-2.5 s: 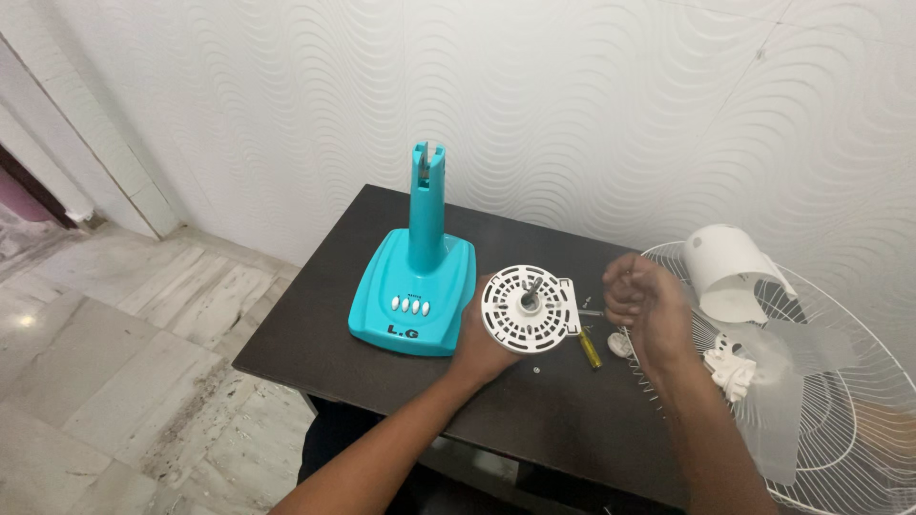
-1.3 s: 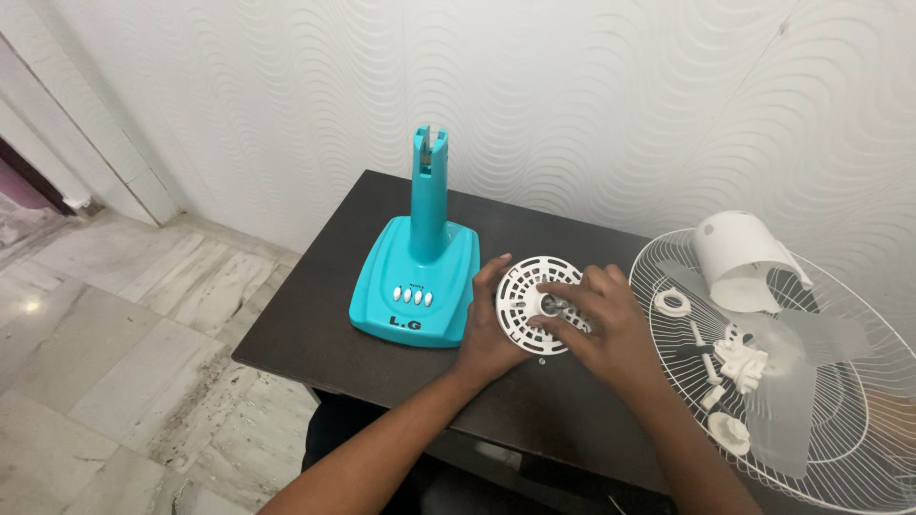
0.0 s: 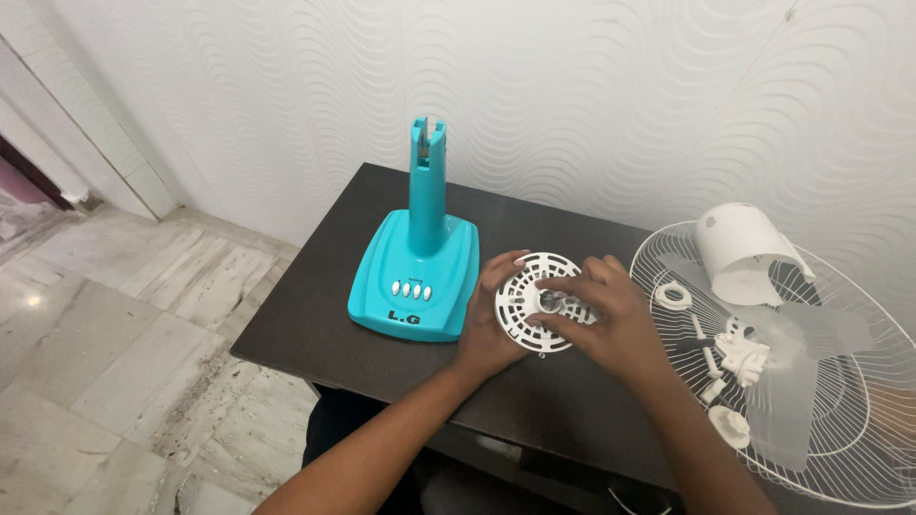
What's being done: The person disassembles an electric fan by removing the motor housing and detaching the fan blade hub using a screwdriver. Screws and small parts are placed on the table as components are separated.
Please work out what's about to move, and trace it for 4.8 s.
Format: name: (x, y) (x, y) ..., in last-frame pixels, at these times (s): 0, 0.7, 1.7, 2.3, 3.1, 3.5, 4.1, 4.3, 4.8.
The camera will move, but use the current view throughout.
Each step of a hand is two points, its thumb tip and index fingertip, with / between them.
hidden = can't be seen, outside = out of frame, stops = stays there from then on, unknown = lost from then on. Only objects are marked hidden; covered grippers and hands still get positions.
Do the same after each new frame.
fan motor with round white slotted cover: (541, 302) (541, 289) (524, 321) (527, 316) stops
left hand: (558, 335)/(520, 264) (553, 337)/(533, 240) (530, 351)/(508, 275) (533, 351)/(507, 275) (527, 351)/(517, 294) (527, 354)/(521, 299) stops
right hand: (534, 328)/(542, 285) (542, 287)/(552, 269) (534, 340)/(527, 304) (541, 332)/(530, 296) (534, 331)/(537, 299) (527, 339)/(539, 309) (529, 337)/(541, 308) (530, 336)/(542, 307) (557, 346)/(561, 299)

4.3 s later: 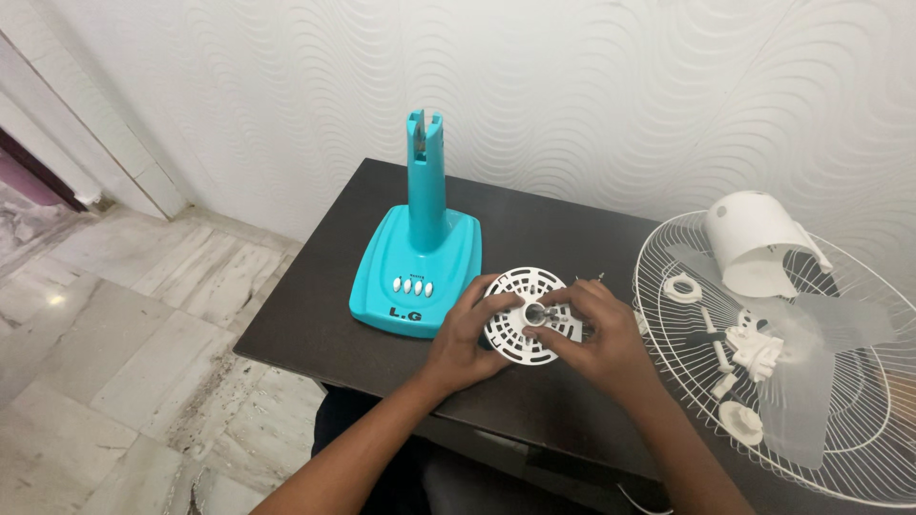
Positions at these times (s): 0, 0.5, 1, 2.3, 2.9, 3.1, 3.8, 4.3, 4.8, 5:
small metal screw: hidden hidden hidden hidden (578, 335) (554, 339) (530, 334) (529, 334) hidden hidden
right hand: (530, 335)/(543, 305) (559, 344)/(562, 296) (528, 336)/(534, 297) (654, 295)/(659, 284) (591, 338)/(583, 322) (563, 345)/(554, 331) (538, 345)/(532, 330) (538, 344)/(532, 330) (528, 351)/(524, 334) (544, 351)/(538, 325)

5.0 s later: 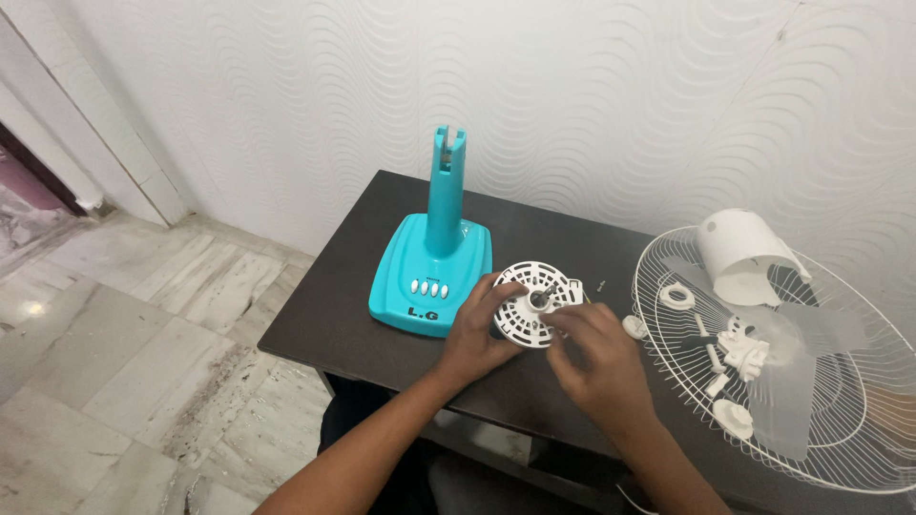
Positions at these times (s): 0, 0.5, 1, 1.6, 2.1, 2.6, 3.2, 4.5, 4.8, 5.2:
yellow-handled screwdriver: hidden (600, 323) (624, 353) (586, 366) (576, 362) (575, 361) (567, 360) hidden hidden hidden
right hand: (553, 344)/(548, 320) (593, 349)/(605, 344) (639, 347)/(648, 341) (609, 367)/(590, 339) (599, 359)/(577, 335) (584, 358)/(578, 335) (569, 345)/(596, 336) (568, 351)/(582, 334) (590, 348)/(567, 336) (570, 348)/(583, 337)

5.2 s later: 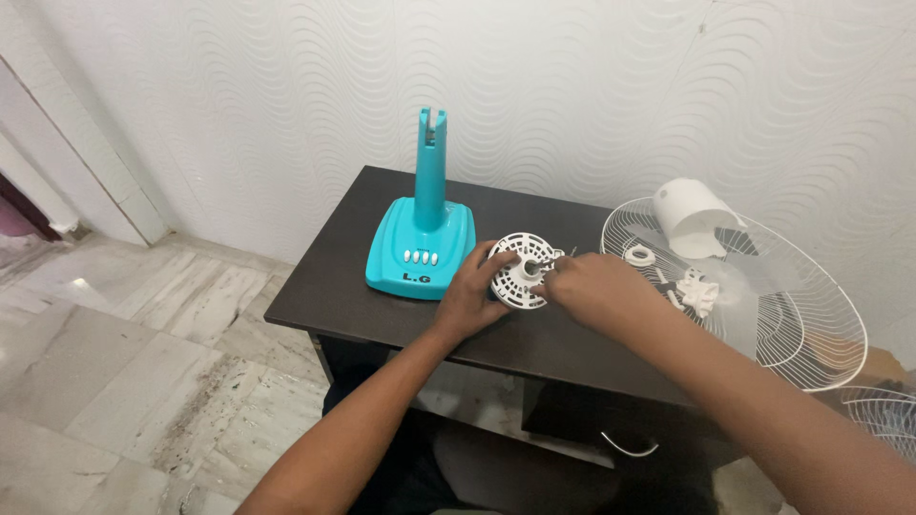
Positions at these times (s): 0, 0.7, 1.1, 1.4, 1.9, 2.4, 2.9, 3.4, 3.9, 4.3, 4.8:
fan motor with round white slotted cover: (524, 270) (525, 271) (526, 271) (527, 275) (526, 275) (527, 277) (532, 283) (532, 285) (532, 292) (532, 290) (517, 261)
yellow-handled screwdriver: hidden hidden hidden hidden (547, 299) hidden hidden hidden hidden (564, 319) (600, 308)
left hand: (519, 306)/(516, 257) (518, 304)/(516, 257) (520, 304)/(517, 256) (521, 306)/(519, 259) (519, 306)/(520, 259) (519, 310)/(521, 262) (522, 314)/(526, 269) (521, 312)/(529, 275) (521, 316)/(531, 282) (524, 313)/(530, 281) (515, 294)/(500, 249)
right hand: (550, 297)/(561, 288) (567, 296)/(542, 273) (568, 303)/(550, 283) (549, 301)/(562, 297) (551, 306)/(572, 304) (548, 307)/(581, 308) (581, 318)/(570, 311) (578, 323)/(561, 307) (556, 328)/(557, 321) (561, 317)/(557, 333) (607, 304)/(597, 301)

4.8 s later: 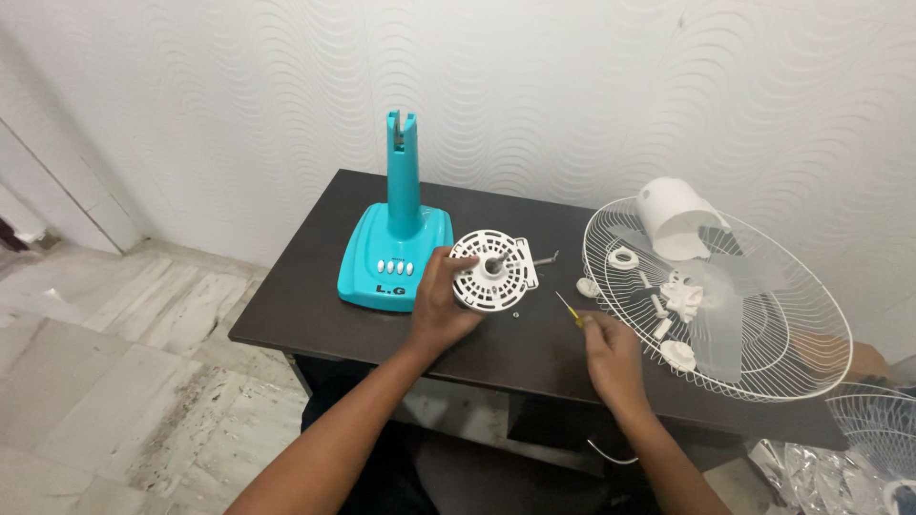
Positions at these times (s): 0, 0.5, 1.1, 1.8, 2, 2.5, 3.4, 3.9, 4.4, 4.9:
fan motor with round white slotted cover: (491, 270) (475, 265) (480, 268) (492, 282) (495, 281) (497, 281) (503, 291) (503, 291) (503, 291) (502, 283)
yellow-handled screwdriver: (577, 318) (567, 347) (568, 334) stops
small metal screw: hidden (532, 272) (546, 269) (565, 267) (571, 266) (560, 253) (495, 284) (491, 287) (491, 288) hidden
left hand: (491, 304)/(472, 259) (488, 299)/(458, 255) (489, 301)/(463, 255) (500, 313)/(471, 257) (499, 312)/(475, 257) (496, 312)/(477, 257) (497, 322)/(488, 262) (498, 320)/(489, 260) (501, 320)/(489, 260) (495, 312)/(480, 254)
right hand: (585, 311)/(575, 308) (560, 299)/(567, 296) (549, 272)/(545, 270) (568, 275)/(561, 263) (576, 262)/(574, 250) (566, 255)/(569, 234) (503, 288)/(500, 281) (498, 294)/(497, 288) (497, 299)/(494, 287) (555, 260)/(561, 253)

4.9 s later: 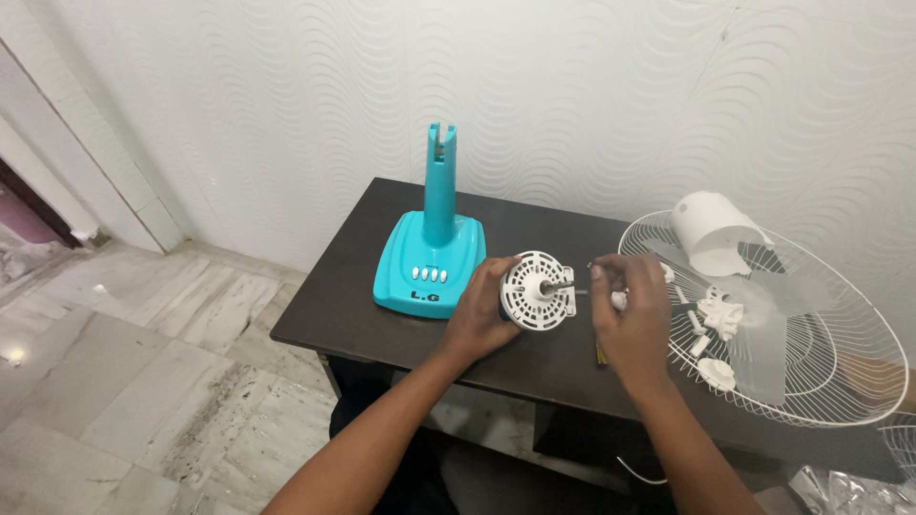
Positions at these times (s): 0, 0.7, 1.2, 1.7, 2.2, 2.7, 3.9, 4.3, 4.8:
yellow-handled screwdriver: (600, 352) (613, 332) (628, 279) (558, 292) (555, 293) stops
right hand: (595, 269)/(601, 262) (625, 328)/(629, 321) (629, 293)/(630, 274) (575, 307)/(566, 289) (573, 306)/(562, 286) (579, 313)/(570, 292) (554, 309)/(555, 276) (562, 304)/(562, 274) (555, 301)/(562, 279)

